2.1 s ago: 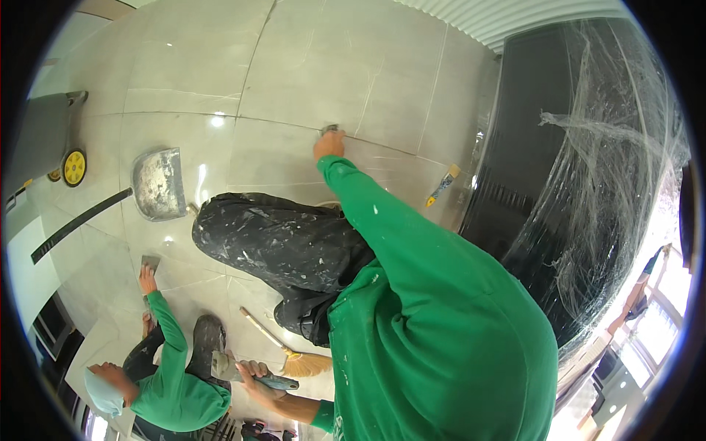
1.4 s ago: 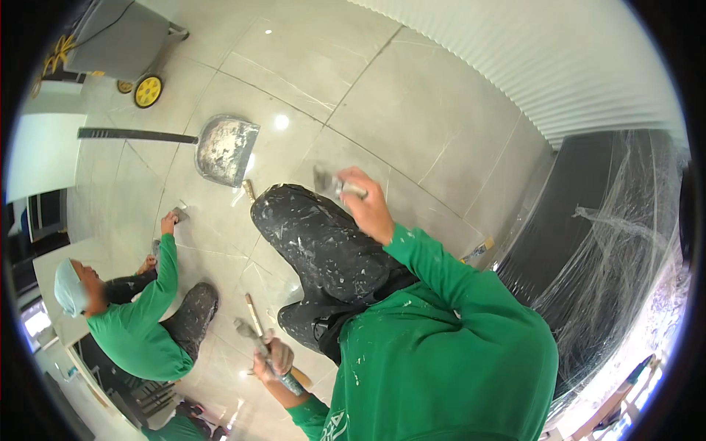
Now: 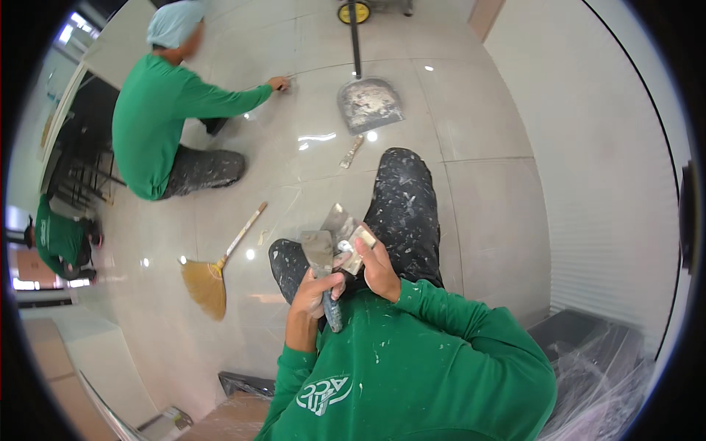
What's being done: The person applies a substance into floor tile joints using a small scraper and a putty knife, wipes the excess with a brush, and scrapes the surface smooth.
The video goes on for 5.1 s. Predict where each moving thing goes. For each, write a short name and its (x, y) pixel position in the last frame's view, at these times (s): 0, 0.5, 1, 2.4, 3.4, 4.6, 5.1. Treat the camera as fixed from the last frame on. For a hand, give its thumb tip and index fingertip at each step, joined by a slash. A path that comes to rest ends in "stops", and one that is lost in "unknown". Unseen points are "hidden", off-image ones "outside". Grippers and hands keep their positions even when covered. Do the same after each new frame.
blue-handled putty knife: (324, 278) (275, 258) (260, 238) (242, 256) (231, 300) (237, 311) (226, 299)
flat metal scraper with taped grip: (349, 237) (284, 209) (267, 189) (240, 221) (223, 273) stops
blue and yellow paintbrush: (481, 327) (481, 327) (481, 327) (296, 214) (442, 144) (414, 137) (420, 141)
small paint-crusted putty knife: (352, 151) (352, 151) (352, 151) (324, 232) (286, 323) stops
left hand: (341, 275)/(347, 255) (268, 233)/(274, 214) (258, 218)/(260, 197) (241, 242)/(238, 241) (224, 287)/(223, 275) (218, 296)/(221, 280) (219, 291)/(222, 276)
right hand: (367, 233)/(351, 220) (475, 295)/(481, 303) (445, 330)/(443, 338) (340, 224)/(336, 224) (458, 141)/(460, 139) (429, 138)/(427, 137) (435, 142)/(431, 143)

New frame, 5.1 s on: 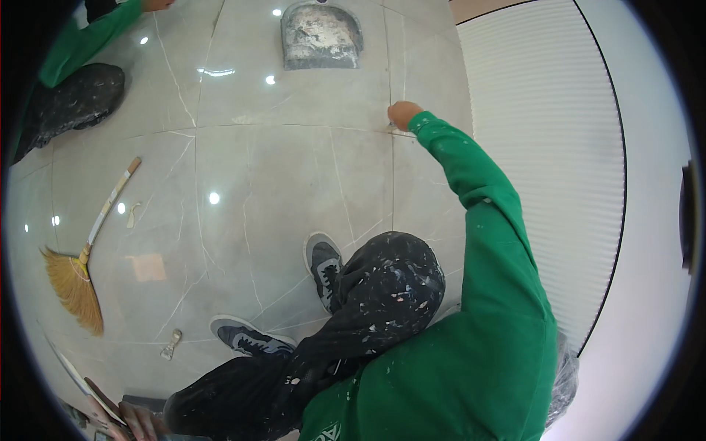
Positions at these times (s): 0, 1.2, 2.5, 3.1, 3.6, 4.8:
blue-handled putty knife: (116, 430) outside outside outside outside outside
flat metal scraper with taped grip: (86, 386) (91, 390) (99, 395) (102, 403) (97, 411) (100, 392)
blue and yellow paintbrush: (393, 123) hidden (388, 113) (313, 87) (275, 123) (161, 125)
left hand: (102, 424)/(85, 378) (119, 435)/(93, 398) (125, 437)/(102, 402) (123, 437)/(100, 401) outside/(99, 410) outside/(108, 409)
right hand: (391, 121)/(383, 119) (232, 117)/(230, 116) (372, 110)/(378, 105) (317, 88)/(324, 84) (298, 117)/(296, 117) (166, 117)/(173, 113)

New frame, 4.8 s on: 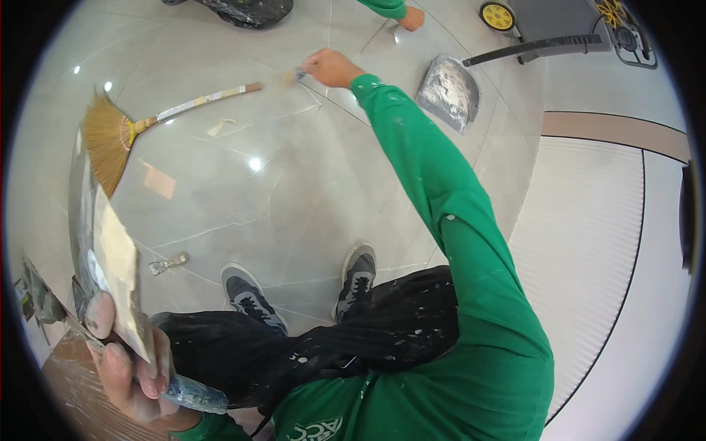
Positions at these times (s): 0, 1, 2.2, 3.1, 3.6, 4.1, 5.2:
blue-handled putty knife: (127, 362) (108, 347) (103, 356) (106, 350) (103, 352) (111, 341) (175, 423)
flat metal scraper with taped grip: (108, 254) (118, 246) (108, 244) (121, 240) (122, 238) (112, 233) (132, 358)
blue and yellow paintbrush: (301, 74) (301, 110) (297, 117) (317, 124) (267, 208) (272, 191) hidden
left hand: (103, 339)/(101, 279) (109, 346)/(107, 280) (94, 338)/(95, 266) (102, 337)/(115, 272) (106, 338)/(112, 268) (99, 315)/(108, 268) (155, 408)/(146, 380)
right hand: (312, 71)/(316, 72) (324, 107)/(324, 107) (306, 132)/(310, 130) (334, 117)/(337, 120) (282, 200)/(287, 200) (290, 185)/(293, 187) (281, 170)/(282, 169)

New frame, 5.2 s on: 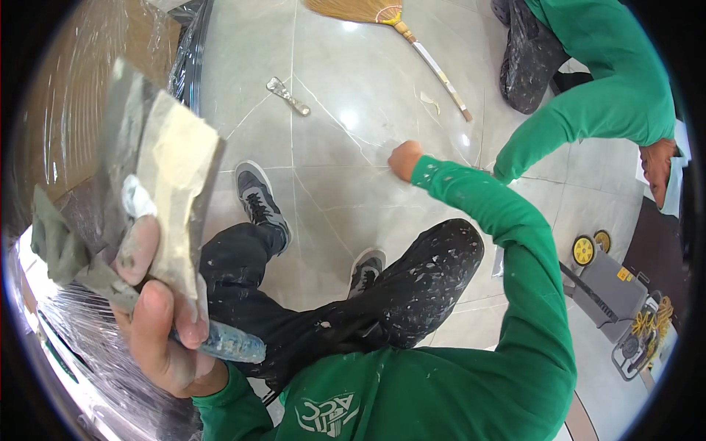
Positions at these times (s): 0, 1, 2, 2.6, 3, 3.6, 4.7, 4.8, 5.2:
blue-handled putty knife: (143, 309) (171, 358) (161, 388) (165, 342) (156, 304) (249, 207) (223, 310) (222, 303) (253, 241)
flat metal scraper with taped grip: (158, 182) (99, 240) (91, 375) (107, 302) (119, 185) (282, 98) (201, 243) (214, 220) (321, 176)
blue and yellow paintbrush: hidden (313, 296) (313, 263) (321, 136) (379, 120) (399, 228) (412, 141) (418, 184) (375, 183)
left hand: (139, 282)/(141, 213) (104, 324)/(89, 260) (140, 399)/(91, 355) (135, 356)/(119, 291) (139, 271)/(123, 206) (247, 165)/(266, 108) (192, 291)/(192, 232) (200, 290)/(205, 225) (281, 222)/(290, 177)
right hand: (391, 162)/(391, 161) (322, 298)/(320, 297) (321, 262)/(319, 260) (339, 151)/(338, 149) (398, 133)/(399, 134) (412, 210)/(414, 210) (417, 169)/(419, 169) (429, 193)/(432, 195) (390, 199)/(393, 191)

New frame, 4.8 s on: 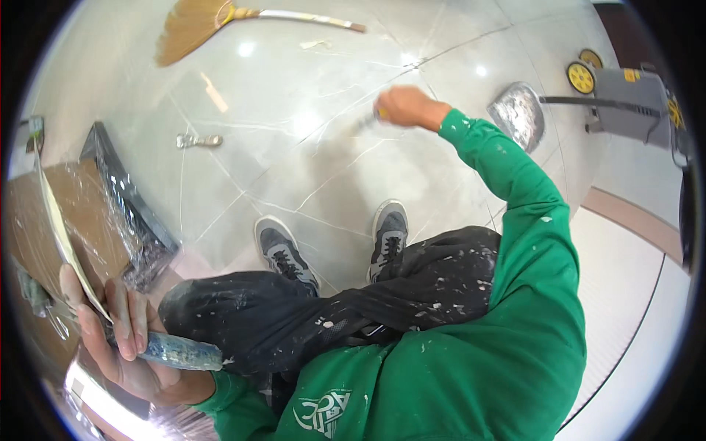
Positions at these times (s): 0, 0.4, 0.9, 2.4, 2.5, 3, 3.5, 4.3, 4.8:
blue-handled putty knife: (121, 336) (131, 256) (253, 153) (185, 202) (179, 193) (181, 193) (179, 191) (150, 270) (136, 267)
flat metal scraper with taped grip: (64, 237) (158, 148) (338, 102) (503, 246) (495, 239) (477, 243) (479, 221) (472, 187) (456, 174)
blue and yellow paintbrush: (370, 119) (332, 152) (291, 199) stops
left hand: (78, 315)/(66, 248) (125, 213)/(140, 173) (289, 138)/(292, 123) (207, 182)/(221, 163) (197, 170)/(215, 153) (199, 170)/(217, 155) (199, 166)/(215, 154) (160, 254)/(165, 212) (162, 240)/(165, 193)
right hand: (384, 118)/(390, 117) (353, 153)/(352, 145) (357, 149)/(304, 143) (501, 253)/(502, 247) (497, 250)/(498, 242) (479, 256)/(484, 243) (478, 235)/(482, 222) (470, 205)/(473, 192) (458, 190)/(460, 177)

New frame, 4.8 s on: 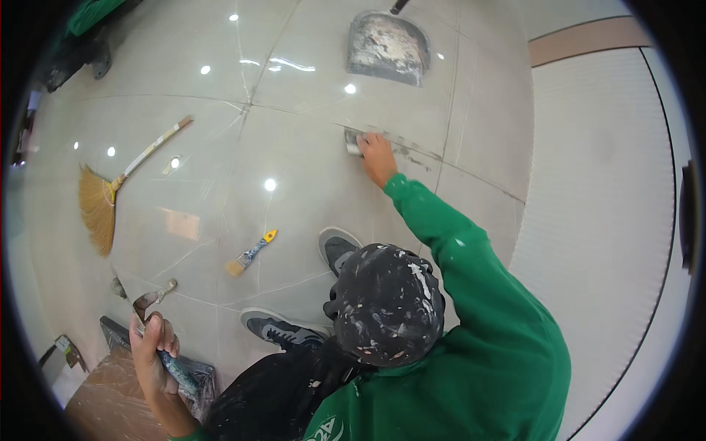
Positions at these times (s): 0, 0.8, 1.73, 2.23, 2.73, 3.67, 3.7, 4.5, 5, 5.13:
blue-handled putty knife: (152, 336) (149, 328) (178, 318) (174, 297) (178, 296) (205, 290) (206, 286) (147, 279) (155, 261) (158, 282)
flat metal scraper with taped grip: (356, 141) (312, 147) (198, 295) (316, 116) (389, 136) (298, 210) (273, 223) (196, 213) (190, 224) (219, 168)
left hand: (152, 314)/(151, 297) (158, 312)/(154, 293) (206, 315)/(196, 303) (195, 303)/(185, 297) (198, 298)/(187, 294) (222, 300)/(208, 291) (223, 300)/(209, 289) (175, 287)/(160, 267) (162, 289)/(136, 252) (170, 309)/(147, 273)
right hand: (368, 151)/(362, 140) (323, 148)/(320, 138) (225, 301)/(194, 320) (331, 111)/(312, 113) (405, 143)/(385, 143) (336, 223)/(302, 214) (315, 237)/(277, 237) (198, 192)/(183, 184) (189, 195)/(179, 203) (220, 144)/(209, 148)

